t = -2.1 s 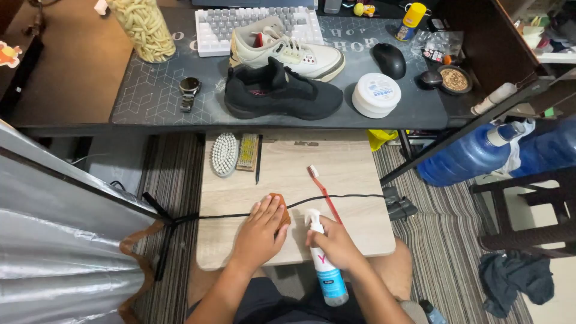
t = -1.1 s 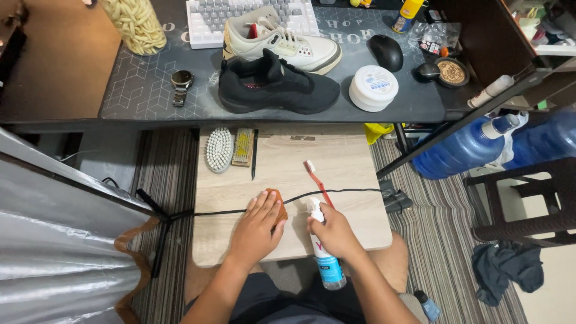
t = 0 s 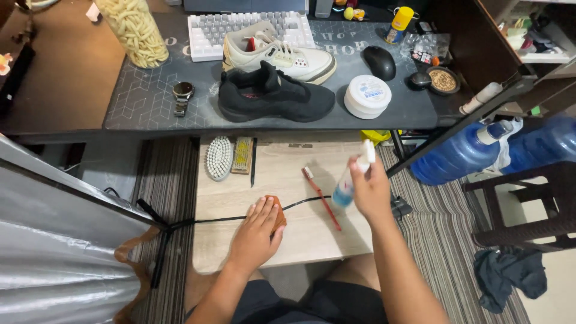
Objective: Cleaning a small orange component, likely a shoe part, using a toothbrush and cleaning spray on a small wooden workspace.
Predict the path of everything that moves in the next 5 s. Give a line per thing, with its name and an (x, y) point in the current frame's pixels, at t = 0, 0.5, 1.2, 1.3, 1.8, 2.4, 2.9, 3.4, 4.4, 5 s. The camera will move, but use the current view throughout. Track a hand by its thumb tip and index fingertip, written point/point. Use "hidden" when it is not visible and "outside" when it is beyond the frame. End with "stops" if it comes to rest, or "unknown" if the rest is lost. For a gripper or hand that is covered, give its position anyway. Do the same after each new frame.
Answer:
clear spray bottle with blue label: (351, 178) (348, 158) stops
red toothbrush: (322, 198) (322, 198) (322, 196) (321, 197) (298, 224) (299, 224) (312, 218) (317, 216) (293, 227) (297, 224)
right hand: (353, 167)/(354, 156) (351, 150)/(359, 133) (324, 210)/(327, 197) (326, 207)/(328, 200) (309, 244)/(301, 228) (312, 247)/(305, 225) (321, 239)/(318, 225) (325, 233)/(322, 220) (304, 248)/(301, 230) (309, 248)/(303, 225)

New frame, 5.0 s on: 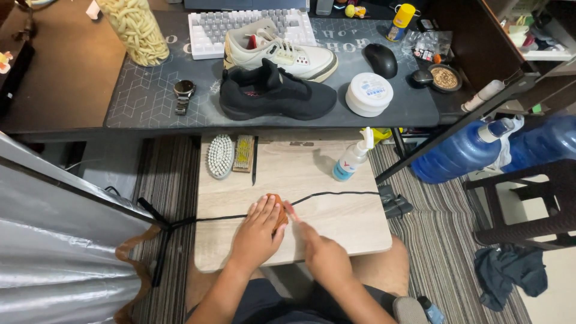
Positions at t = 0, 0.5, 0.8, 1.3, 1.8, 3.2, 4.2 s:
red toothbrush: (298, 222) (319, 213) (296, 223) (305, 220) (318, 213) (311, 215) (303, 217)
right hand: (310, 246)/(304, 223) (325, 233)/(325, 218) (306, 241)/(302, 226) (315, 239)/(312, 226) (323, 230)/(324, 219) (318, 232)/(316, 221) (314, 233)/(308, 220)

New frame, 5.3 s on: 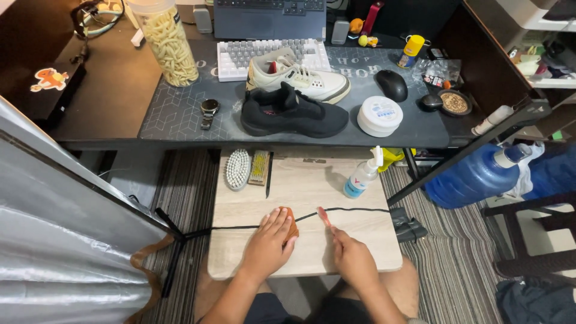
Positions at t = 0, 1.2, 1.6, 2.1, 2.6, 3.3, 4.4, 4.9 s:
red toothbrush: (330, 228) (334, 227) (312, 234) (307, 237) (320, 231) (313, 235) (334, 227) (321, 233)
right hand: (338, 243)/(334, 233) (340, 243)/(337, 232) (321, 251)/(316, 239) (316, 254)/(308, 239) (329, 249)/(321, 236) (324, 254)/(317, 238) (340, 240)/(336, 231) (327, 248)/(324, 237)

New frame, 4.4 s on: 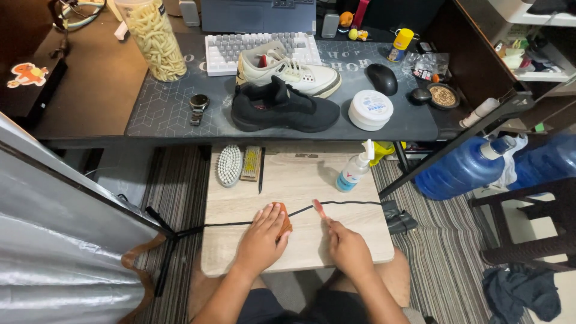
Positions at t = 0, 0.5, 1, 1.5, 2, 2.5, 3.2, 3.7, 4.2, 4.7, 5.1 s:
red toothbrush: (327, 221) (314, 227) (301, 232) (302, 231) (319, 224) (325, 224) (325, 221) (319, 222) (308, 227) (299, 229) (320, 224)
right hand: (332, 233)/(329, 225) (320, 242)/(317, 231) (310, 249)/(306, 236) (314, 249)/(305, 237) (327, 241)/(321, 229) (329, 236)/(327, 230) (331, 237)/(330, 226) (325, 236)/(324, 227) (315, 243)/(312, 231) (307, 247)/(302, 233) (325, 237)/(325, 229)

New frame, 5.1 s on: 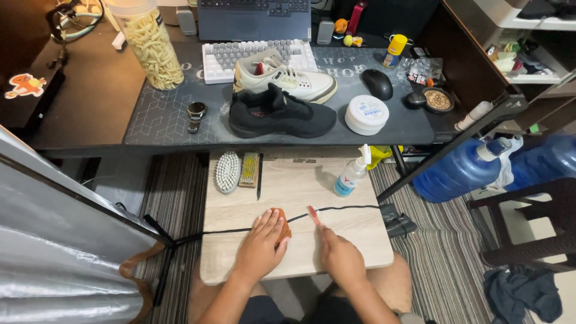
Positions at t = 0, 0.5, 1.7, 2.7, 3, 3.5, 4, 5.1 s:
red toothbrush: (320, 227) (308, 231) (304, 236) (316, 230) (306, 234) (299, 237) (314, 229) (318, 227)
right hand: (325, 240)/(325, 232) (316, 246)/(314, 236) (314, 255)/(308, 242) (322, 246)/(320, 235) (314, 248)/(311, 238) (309, 255)/(304, 241) (324, 247)/(317, 229) (324, 242)/(322, 231)

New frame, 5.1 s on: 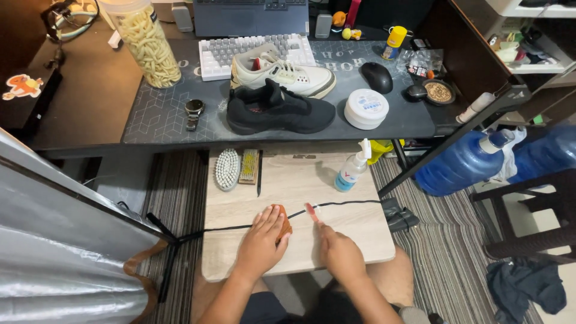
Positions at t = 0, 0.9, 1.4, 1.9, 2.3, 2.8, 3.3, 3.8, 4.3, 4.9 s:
red toothbrush: (319, 224) (302, 233) (321, 226) (320, 226) (314, 228) (325, 223) (324, 223) (301, 235) (312, 226) (311, 227)
right hand: (325, 239)/(323, 227) (311, 253)/(306, 236) (326, 243)/(325, 231) (326, 241)/(325, 231) (321, 250)/(318, 233) (330, 236)/(329, 228) (330, 238)/(329, 227) (312, 253)/(307, 239) (319, 244)/(315, 230) (321, 248)/(316, 232)

